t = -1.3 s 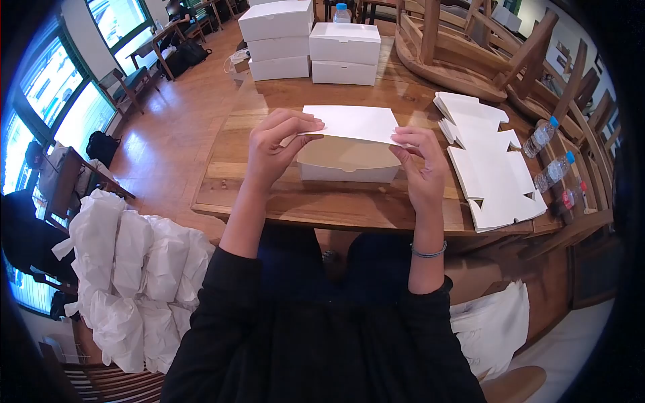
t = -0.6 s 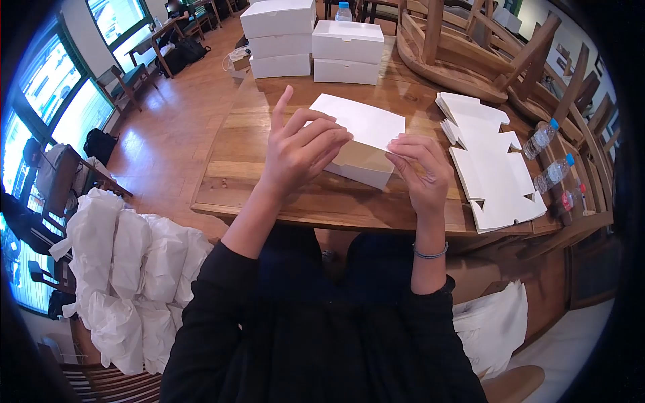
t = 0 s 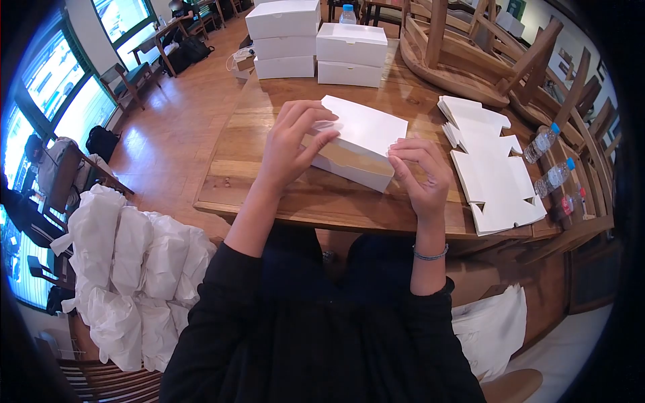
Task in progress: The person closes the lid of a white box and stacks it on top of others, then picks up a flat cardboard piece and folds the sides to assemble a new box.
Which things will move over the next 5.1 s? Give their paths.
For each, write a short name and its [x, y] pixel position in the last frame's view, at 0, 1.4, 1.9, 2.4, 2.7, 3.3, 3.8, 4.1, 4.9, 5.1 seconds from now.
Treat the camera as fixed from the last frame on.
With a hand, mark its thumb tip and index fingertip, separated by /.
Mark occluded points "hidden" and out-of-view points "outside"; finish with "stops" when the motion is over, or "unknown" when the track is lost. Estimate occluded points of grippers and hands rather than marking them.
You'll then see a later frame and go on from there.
white cardboard box: [357, 142] [355, 142] [356, 142] [353, 148] [345, 154] outside [366, 2] [364, 11] [353, 19] [354, 19]
left hand: [335, 131]/[332, 119] [302, 128]/[323, 121] [312, 127]/[332, 121] [295, 154]/[301, 138] [293, 174]/[291, 147] outside outside [331, 7]/outside [314, 17]/[320, 10] [313, 16]/[320, 8]
right hand: [391, 158]/[393, 155] [401, 156]/[392, 157] [397, 156]/[389, 160] [388, 170]/[406, 151] [385, 175]/[399, 153] outside outside [393, 2]/[395, 7] [373, 12]/[389, 15] [377, 11]/[397, 15]

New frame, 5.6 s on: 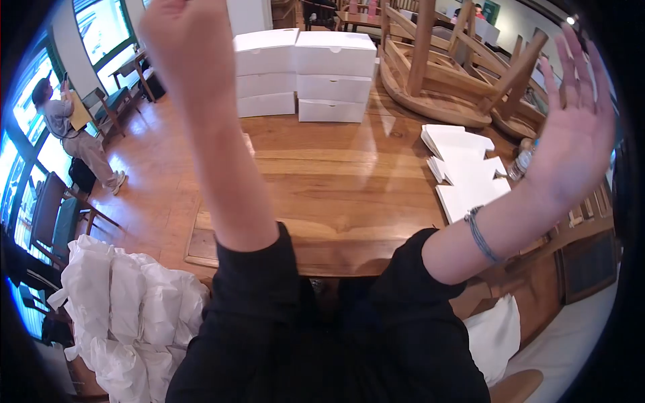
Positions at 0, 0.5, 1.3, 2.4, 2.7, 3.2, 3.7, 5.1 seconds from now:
white foldable cardboard box blank: [470, 173] [470, 173] [475, 196] [474, 193] [473, 193] [478, 180] [479, 177] [354, 218]
left hand: outside [286, 136]/[293, 134] [285, 144]/[292, 143] [285, 149]/[292, 148] [286, 148]/[292, 147] [291, 149]/[296, 150] [289, 148]/[294, 150] [287, 145]/[292, 136]

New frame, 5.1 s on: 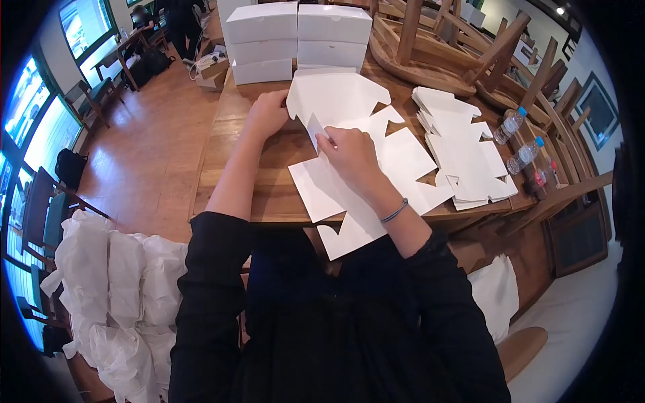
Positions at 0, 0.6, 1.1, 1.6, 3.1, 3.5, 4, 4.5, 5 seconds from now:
white foldable cardboard box blank: [363, 161] [359, 157] [366, 160] [366, 152] [362, 150] [362, 150] [359, 145] stops
left hand: [293, 101]/[296, 95] [278, 93]/[282, 81] [322, 123]/[327, 120] [318, 186]/[334, 174] [346, 167]/[343, 166] [339, 147]/[340, 150] [273, 147]/[291, 139] [305, 132]/[300, 126] [320, 139]/[316, 137]
right hand: [318, 137]/[330, 147] [313, 240]/[337, 185] [361, 213]/[355, 196] [388, 181]/[374, 175] [357, 179]/[363, 177] [349, 171]/[353, 169] stops

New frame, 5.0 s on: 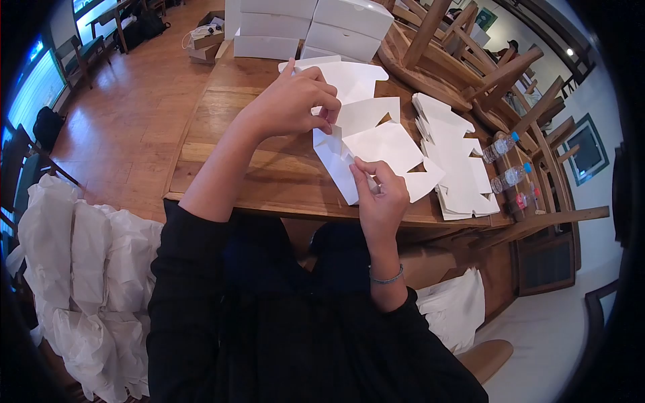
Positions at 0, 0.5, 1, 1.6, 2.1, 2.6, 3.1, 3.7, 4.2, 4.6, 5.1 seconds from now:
white foldable cardboard box blank: [365, 136] [369, 136] [368, 136] [370, 136] [376, 135] [380, 137] [381, 138] [369, 133] [356, 124] [356, 125] [360, 129]
left hand: [323, 127]/[320, 124] [331, 137]/[331, 138] [333, 145]/[340, 149] [341, 154]/[350, 151] [351, 166]/[371, 164] [364, 155]/[369, 155] [364, 166]/[375, 162] [340, 148]/[370, 150] [348, 159]/[352, 166] [370, 139]/[373, 148] [379, 122]/[385, 127]
right hand: [354, 166]/[359, 167] [351, 169]/[355, 169] [350, 166]/[361, 153] [427, 163]/[453, 159] [423, 163]/[452, 161] [419, 182]/[446, 160] [417, 180]/[429, 165] [412, 176]/[410, 164] [398, 189]/[406, 155] stops

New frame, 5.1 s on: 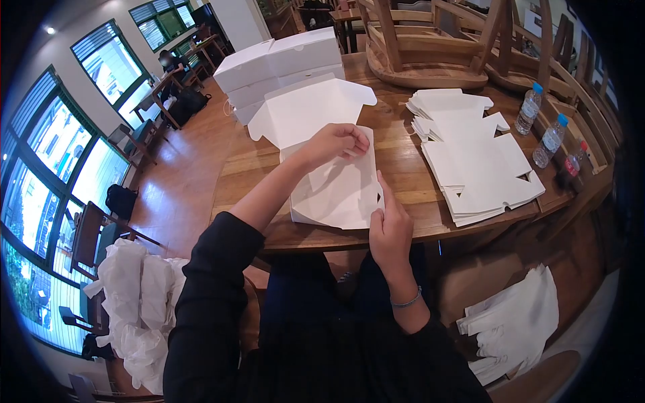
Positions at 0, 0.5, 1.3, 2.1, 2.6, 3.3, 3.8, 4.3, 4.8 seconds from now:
white foldable cardboard box blank: [329, 161] [323, 159] [323, 163] [311, 173] [312, 176] [315, 169] stops
left hand: [355, 145]/[364, 147] [361, 130]/[355, 143] [354, 112]/[346, 118] [364, 172]/[346, 170] [343, 187]/[335, 183] [348, 191]/[344, 184] [351, 191]/[350, 186] [353, 193]/[348, 194] [350, 195]/[343, 195]
right hand: [381, 212]/[380, 174] [378, 213]/[367, 182] [377, 216]/[364, 190] [363, 229]/[372, 221] [367, 239]/[374, 237] [363, 232]/[371, 232] stops

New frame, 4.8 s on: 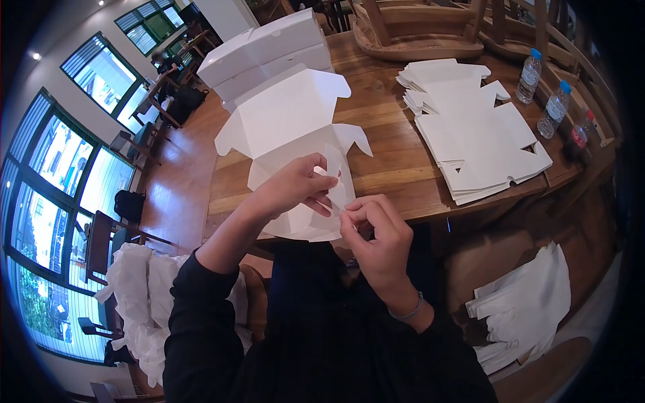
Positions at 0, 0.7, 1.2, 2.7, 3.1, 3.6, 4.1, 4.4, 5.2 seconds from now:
white foldable cardboard box blank: [296, 154] [290, 152] [293, 148] [318, 154] [317, 157] [315, 153] stops
left hand: [337, 178]/[331, 179] [340, 176]/[334, 174] [347, 178]/[343, 180] [322, 210]/[319, 210] [322, 209]/[320, 209] [320, 210]/[316, 212] [326, 215]/[317, 210] stops
right hand: [346, 215]/[355, 218] [363, 191]/[369, 197] [356, 196]/[360, 196] [354, 185]/[359, 182] [355, 197]/[356, 189] [361, 179]/[368, 169] [358, 185]/[360, 179] [356, 188]/[355, 185] [357, 190]/[353, 188]

